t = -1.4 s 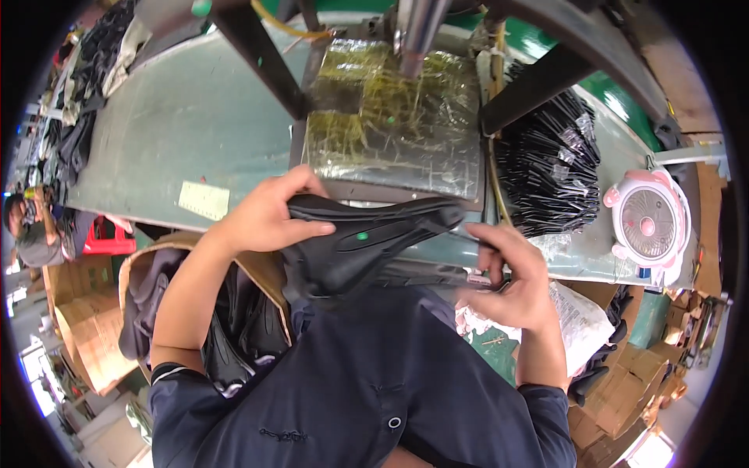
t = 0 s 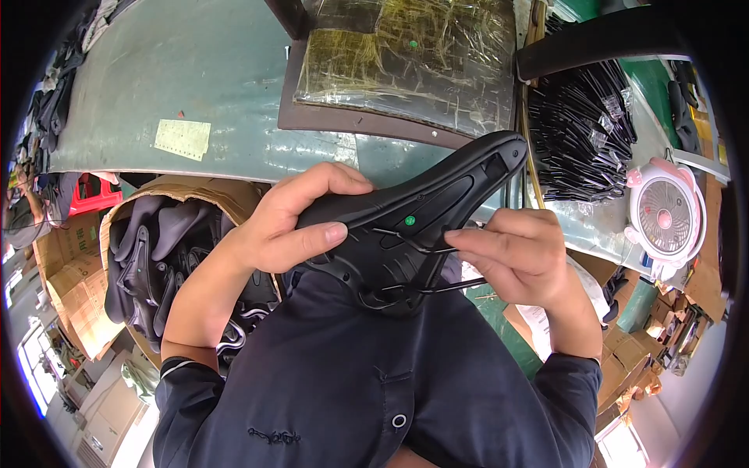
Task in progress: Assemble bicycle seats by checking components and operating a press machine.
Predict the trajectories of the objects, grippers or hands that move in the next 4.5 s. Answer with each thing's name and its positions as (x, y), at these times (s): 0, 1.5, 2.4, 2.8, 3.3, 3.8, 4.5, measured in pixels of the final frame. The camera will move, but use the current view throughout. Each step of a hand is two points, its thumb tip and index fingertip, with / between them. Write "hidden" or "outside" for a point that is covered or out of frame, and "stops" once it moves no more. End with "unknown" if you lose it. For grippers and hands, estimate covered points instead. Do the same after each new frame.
black bicycle saddle: (404, 222) (391, 79) (411, 63) (231, 172) hidden hidden hidden
black metal saddle rail: (451, 264) (413, 68) (422, 48) hidden hidden hidden hidden
black bicycle saddle: hidden hidden hidden hidden hidden (169, 212) (139, 193)
left hand: (340, 229)/(362, 190) (360, 74)/(354, 66) (394, 48)/(380, 13) (175, 166)/(212, 152) (207, 239)/(187, 236) (178, 219)/(149, 197) (138, 188)/(98, 181)
right hand: (461, 255)/(451, 236) (417, 102)/(455, 62) (439, 46)/(474, 20) (310, 228)/(289, 153) (222, 101)/(244, 45) (609, 160)/(616, 142) (616, 199)/(616, 180)

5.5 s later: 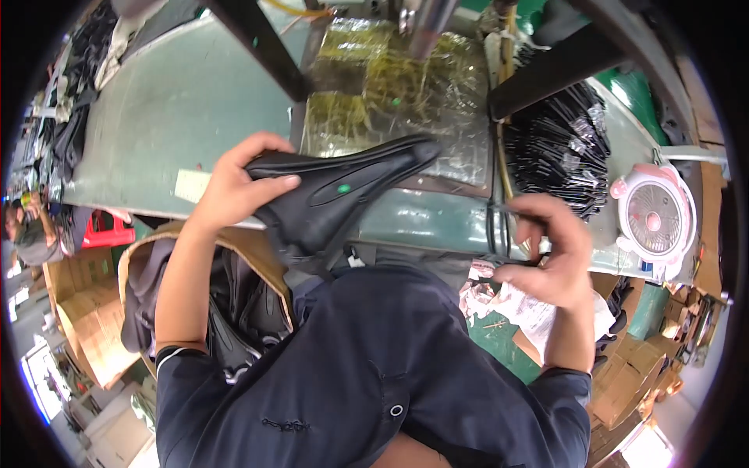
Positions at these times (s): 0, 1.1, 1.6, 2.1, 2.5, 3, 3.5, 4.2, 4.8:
black bicycle saddle: (334, 197) (399, 262) (392, 266) (389, 136) (377, 98) (385, 101) (350, 176) outside outside
black metal saddle rail: (501, 234) (421, 293) (403, 296) (404, 130) (399, 90) (402, 97) hidden hidden hidden
left hand: (290, 184)/(287, 155) (341, 252)/(355, 228) (354, 257)/(366, 232) (347, 136)/(347, 125) (384, 106)/(368, 115) (387, 100)/(364, 78) (304, 162)/(307, 144) (211, 277)/(203, 279) unknown
right hand: (498, 260)/(512, 203) (426, 282)/(418, 266) (399, 289)/(395, 276) (410, 154)/(438, 116) (411, 115)/(424, 85) (404, 97)/(441, 67) (405, 170)/(405, 115) (239, 159)/(240, 117) (387, 264)/(374, 240)

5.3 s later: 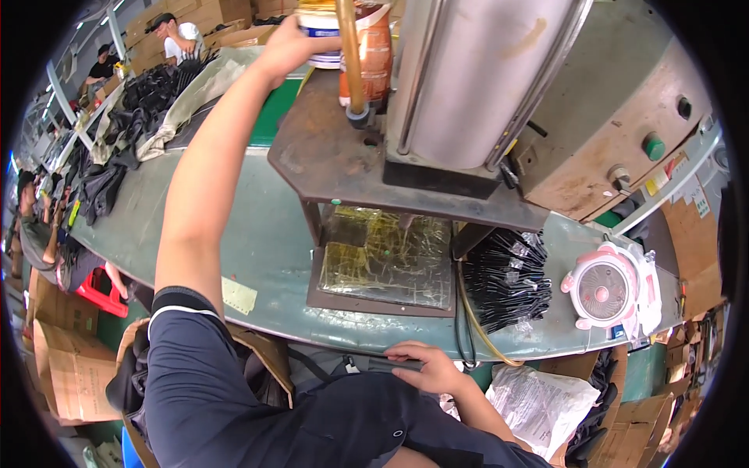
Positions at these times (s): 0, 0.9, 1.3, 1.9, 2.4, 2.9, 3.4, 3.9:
yellow-rimmed grease tub: (321, 35) (281, 318) (297, 312) (308, 316) stops
red-handled brush: hidden (293, 277) (375, 297) (448, 250) (418, 229) (412, 232) (416, 234) (428, 245)
left hand: (337, 40)/(325, 27) (286, 341)/(251, 291) (308, 338)/(272, 291) (324, 339)/(302, 298) stops
right hand: (394, 372)/(387, 353) (303, 278)/(299, 252) (427, 285)/(416, 286) (462, 267)/(462, 260) (436, 264)/(431, 255) (433, 267)/(426, 260) (435, 265)/(431, 258) (446, 268)/(445, 262)

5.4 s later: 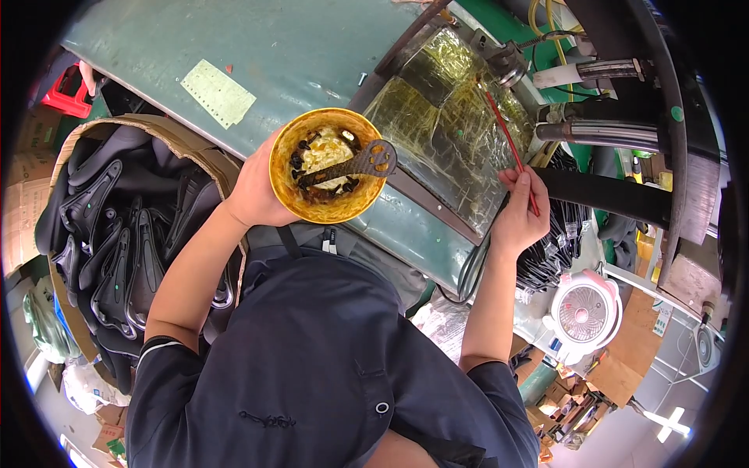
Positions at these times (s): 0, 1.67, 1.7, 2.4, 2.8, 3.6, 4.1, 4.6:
yellow-rimmed grease tub: (329, 166) (325, 167) (325, 167) (319, 168) (335, 167) (162, 146) hidden hidden
red-handled brush: (511, 146) (532, 149) (532, 150) (529, 158) (485, 235) (246, 44) hidden hidden
left hand: (316, 199)/(306, 126) (319, 203)/(313, 133) (319, 204)/(312, 133) (318, 202)/(318, 139) (329, 204)/(318, 124) (165, 242)/(140, 107) unknown
right hand: (522, 177)/(522, 167) (541, 184)/(541, 177) (539, 184)/(541, 178) (541, 195)/(542, 188) (533, 297)/(536, 288) (510, 250)/(575, 179) (532, 283)/(544, 272) (548, 303)/(558, 298)

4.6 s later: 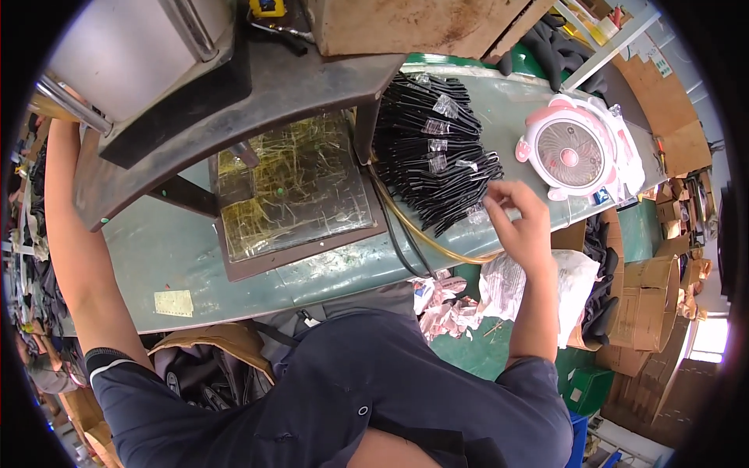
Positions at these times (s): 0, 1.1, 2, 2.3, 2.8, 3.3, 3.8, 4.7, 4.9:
black bicycle saddle: hidden (175, 405) (191, 287) (248, 259) (296, 285) (308, 318) (319, 324) (287, 251) (286, 215)
black metal saddle rail: hidden (482, 170) (433, 203) (406, 232) (344, 295) (341, 332) (322, 347) (288, 246) (286, 210)
left hand: (71, 112)/(77, 103) (202, 408)/(181, 414) (207, 326)/(195, 318) (231, 274)/(210, 251) (266, 290)/(262, 271) (262, 333)/(274, 302) (275, 348)/(293, 306) (249, 274)/(256, 251) (254, 228)/(251, 215)
right hand: (488, 202)/(491, 187) (504, 176)/(495, 164) (453, 213)/(444, 182) (415, 259)/(413, 213) (354, 283)/(338, 262) (345, 315)/(331, 307) (335, 337)/(320, 327) (300, 271)/(312, 200) (304, 221)/(302, 190)

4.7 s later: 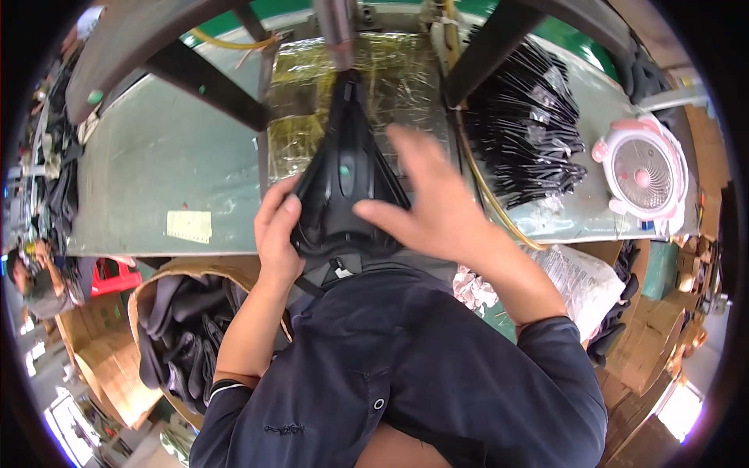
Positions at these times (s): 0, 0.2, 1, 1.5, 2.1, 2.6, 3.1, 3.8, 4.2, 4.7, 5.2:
black bicycle saddle: (345, 181) (348, 139) (344, 114) (262, 235) (141, 43) hidden hidden hidden hidden hidden hidden
black metal saddle rail: (346, 175) (354, 133) (348, 106) hidden hidden hidden hidden hidden hidden hidden hidden
black bicycle saddle: hidden hidden hidden hidden hidden (189, 332) (278, 206) (301, 222) (338, 238) (354, 258) (355, 258)
black metal saddle rail: hidden hidden hidden hidden hidden hidden (563, 168) (546, 176) (450, 240) (385, 276) (389, 278)
left hand: (292, 201)/(304, 175) (309, 147)/(306, 130) (338, 108)/(309, 86) (235, 226)/(249, 203) (196, 312)/(182, 320) (213, 327)/(191, 328) (345, 223)/(361, 181) (269, 212)/(259, 181) (290, 245)/(295, 222) (304, 255)/(325, 229) (304, 255)/(327, 224)
right hand: (362, 210)/(396, 128) (373, 150)/(380, 114) (354, 103)/(389, 66) (329, 234)/(288, 181) (195, 204)/(193, 135) (544, 156)/(547, 136) (583, 188)/(574, 163) (540, 185)/(532, 166) (461, 283)/(455, 214) (403, 259)/(384, 247) (408, 260)/(389, 247)

